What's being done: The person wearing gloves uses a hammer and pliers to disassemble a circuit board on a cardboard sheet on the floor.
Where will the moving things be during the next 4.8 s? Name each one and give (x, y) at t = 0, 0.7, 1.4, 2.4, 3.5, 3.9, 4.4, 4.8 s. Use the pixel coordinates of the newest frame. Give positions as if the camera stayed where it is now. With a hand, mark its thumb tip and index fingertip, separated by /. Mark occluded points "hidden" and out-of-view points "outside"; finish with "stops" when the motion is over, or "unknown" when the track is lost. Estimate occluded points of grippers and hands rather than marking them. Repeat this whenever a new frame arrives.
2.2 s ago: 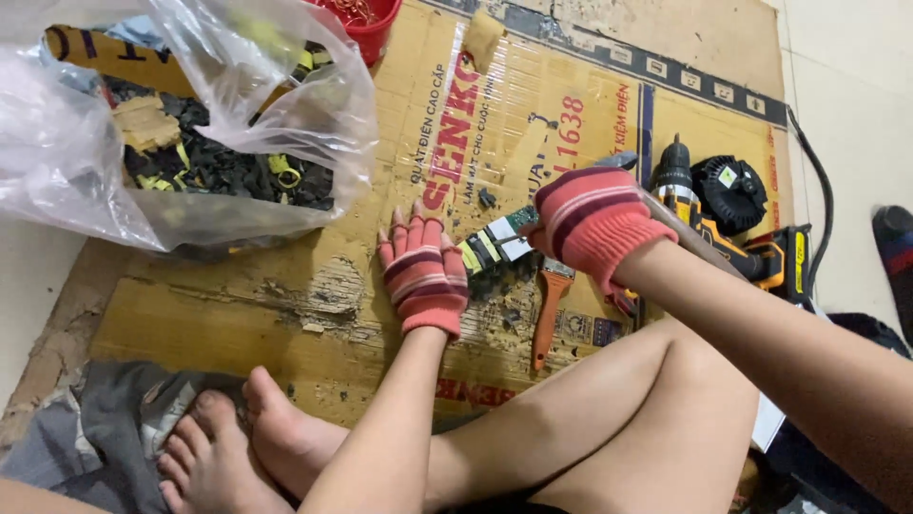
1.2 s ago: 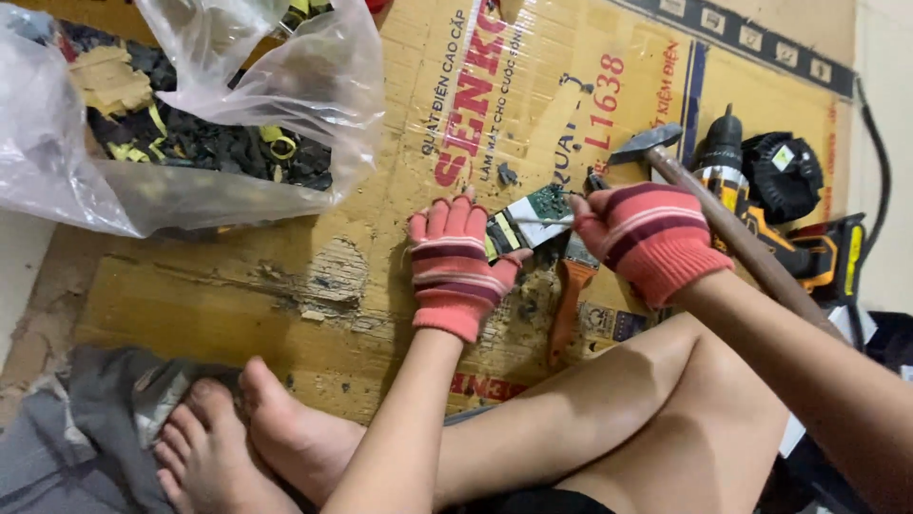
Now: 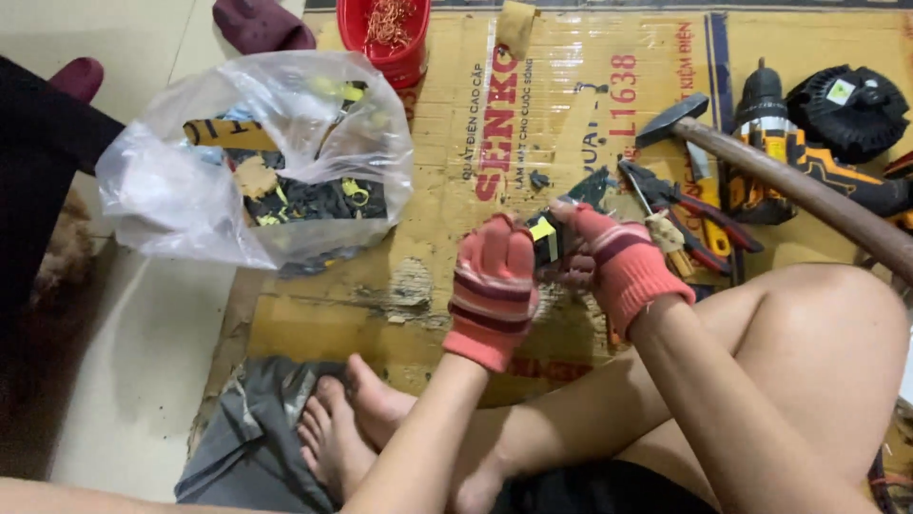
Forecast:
green circuit board with yellow transformer: (549, 231) (594, 219) (630, 229) (510, 253) (527, 256) stops
wooden-handled screwdriver: (658, 223) hidden hidden (644, 237) (578, 259) (548, 263) (535, 269) (551, 270)
left hand: (524, 249)/(523, 230) (534, 253)/(545, 237) (612, 313)/(563, 231) (534, 275)/(495, 259) (527, 287)/(499, 260) (537, 281)/(502, 262) (540, 283)/(505, 270) (545, 285)/(510, 264)
right hand: (549, 211)/(571, 227) (603, 222)/(612, 193) (641, 235)/(680, 234) (655, 219)/(659, 215) (592, 275)/(585, 243) (569, 275)/(555, 257) (563, 280)/(571, 270) (565, 294)/(575, 276)

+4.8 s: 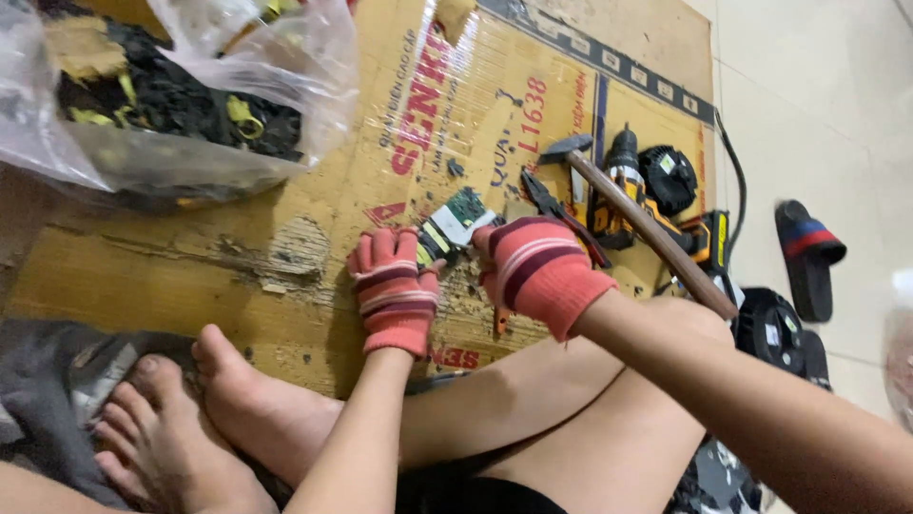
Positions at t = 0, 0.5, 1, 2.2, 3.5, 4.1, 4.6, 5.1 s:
wooden-handled screwdriver: (478, 248) (502, 241) (462, 235) (500, 235) (492, 216) (491, 215) (459, 241) (475, 246)
left hand: (447, 264)/(415, 234) (443, 259)/(411, 227) (441, 253)/(406, 225) (405, 216)/(399, 235) (407, 212)/(401, 232) (405, 209)/(399, 231) (412, 207)/(405, 231) (416, 214)/(412, 240)
right hand: (483, 275)/(490, 259) (521, 257)/(501, 227) (491, 246)/(482, 243) (509, 243)/(501, 218) (517, 231)/(488, 219) (506, 228)/(490, 214) (475, 249)/(466, 241) (477, 255)/(469, 238)

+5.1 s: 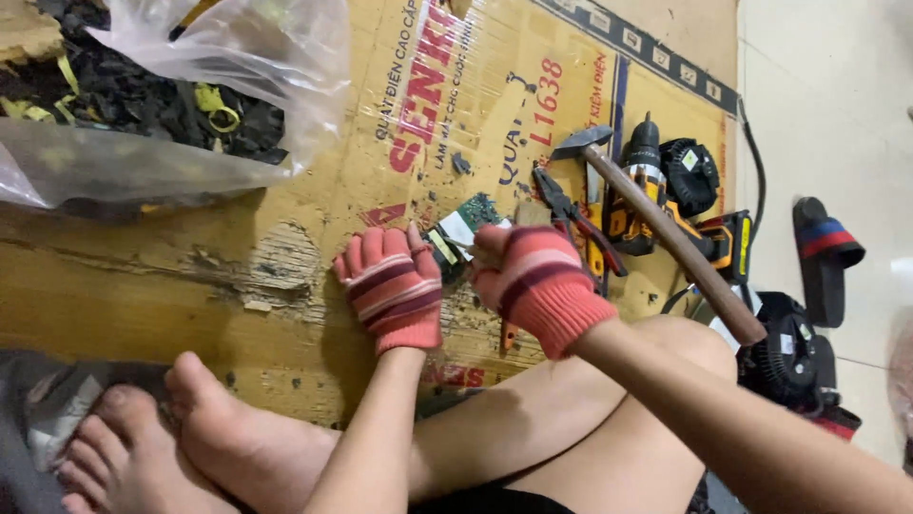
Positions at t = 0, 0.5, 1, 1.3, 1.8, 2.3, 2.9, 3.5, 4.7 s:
green circuit board with yellow transformer: (448, 243) (448, 242) (443, 238) (445, 234) (439, 229) (436, 212) (427, 218) (436, 212) (429, 203)
wooden-handled screwdriver: (476, 258) (485, 261) (487, 257) (489, 253) (485, 248) (469, 238) (464, 244) (483, 231) (457, 161)
left hand: (411, 221)/(406, 250) (406, 224)/(404, 251) (409, 221)/(404, 247) (408, 225)/(402, 250) (369, 231)/(334, 202) (438, 250)/(394, 189) (431, 249)/(378, 184) (453, 257)/(388, 182) (428, 217)/(409, 207)
right hand: (479, 270)/(469, 249) (494, 283)/(485, 254) (489, 273)/(487, 249) (490, 278)/(489, 246) (492, 269)/(484, 239) (476, 250)/(469, 242) (460, 263)/(462, 250) (480, 217)/(488, 224) (476, 176)/(460, 155)

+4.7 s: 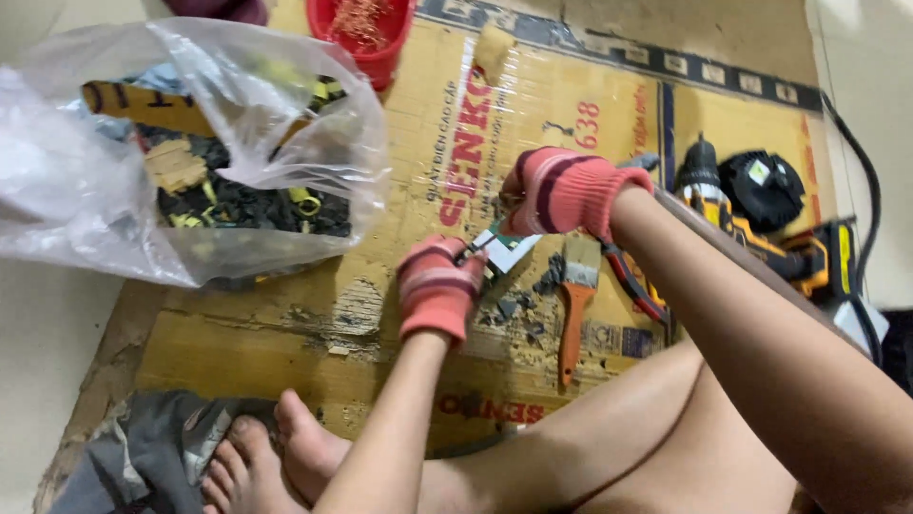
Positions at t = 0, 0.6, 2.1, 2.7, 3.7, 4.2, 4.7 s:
wooden-handled screwdriver: (502, 218) (562, 276) (533, 271) hidden (538, 262) (532, 250) (536, 217)
left hand: (487, 267)/(472, 259) (475, 252)/(459, 242) (472, 250)/(463, 248) (480, 251)/(472, 255) (474, 255)/(470, 245) (466, 251)/(463, 245) (459, 252)/(462, 252)
right hand: (518, 230)/(507, 212) (578, 301)/(550, 273) (530, 284)/(532, 268) (537, 311)/(537, 294) (559, 286)/(533, 258) (565, 261)/(532, 246) (554, 234)/(529, 217)

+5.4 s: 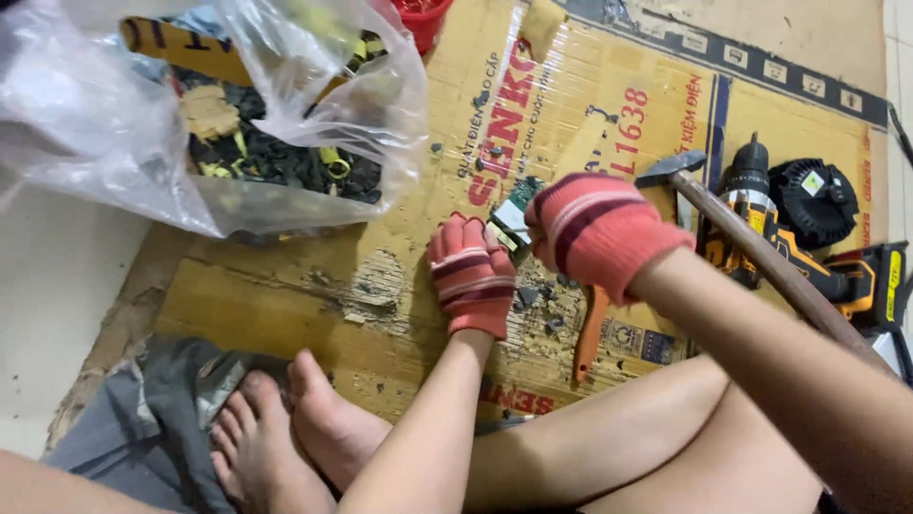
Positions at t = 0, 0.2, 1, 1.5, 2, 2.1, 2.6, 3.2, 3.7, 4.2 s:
wooden-handled screwdriver: (531, 233) (523, 252) hidden hidden (508, 220) (511, 224) (502, 207) (528, 192) (535, 189) (551, 196)
hammer with wooden handle: (770, 264) (770, 264) (770, 264) (770, 264) (787, 255) (774, 275) (762, 343) (682, 379) (680, 391) (622, 438)
left hand: (491, 232)/(486, 230) (493, 233)/(486, 229) (481, 254)/(464, 224) (561, 227)/(539, 208) (553, 195)/(536, 208) (564, 196)/(545, 213) (542, 172)/(541, 203) (560, 167)/(554, 187) (564, 165)/(569, 179) (571, 175)/(571, 197)
right hand: (551, 243)/(554, 242) (547, 268)/(547, 270) (501, 226)/(506, 206) (508, 166)/(527, 135) (732, 264)/(776, 241) (719, 260)/(752, 250) (711, 311)/(711, 282) (649, 333)/(628, 269) (653, 298)/(671, 212) (619, 321)/(617, 268)

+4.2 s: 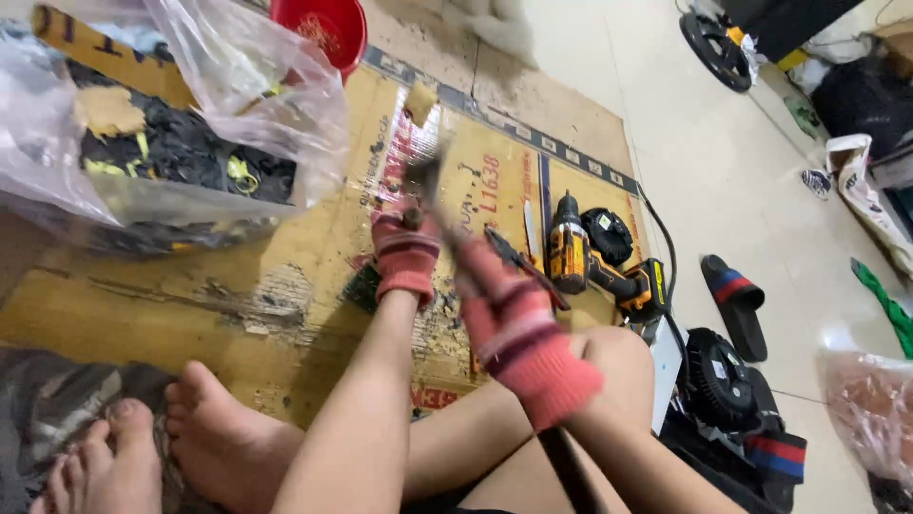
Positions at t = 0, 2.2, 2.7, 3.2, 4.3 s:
green circuit board with yellow transformer: (371, 278) (396, 242) (389, 236) stops
wooden-handled screwdriver: (412, 218) (386, 227) (406, 228) (426, 228) (422, 214)
hammer with wooden handle: (492, 307) (525, 281) stops
left hand: (427, 201)/(429, 219) (384, 266)/(352, 223) (414, 262)/(371, 219) stops
right hand: (479, 260)/(473, 210) (479, 258)/(501, 230) (443, 230)/(447, 235) (453, 228)/(464, 224) (454, 214)/(445, 213)

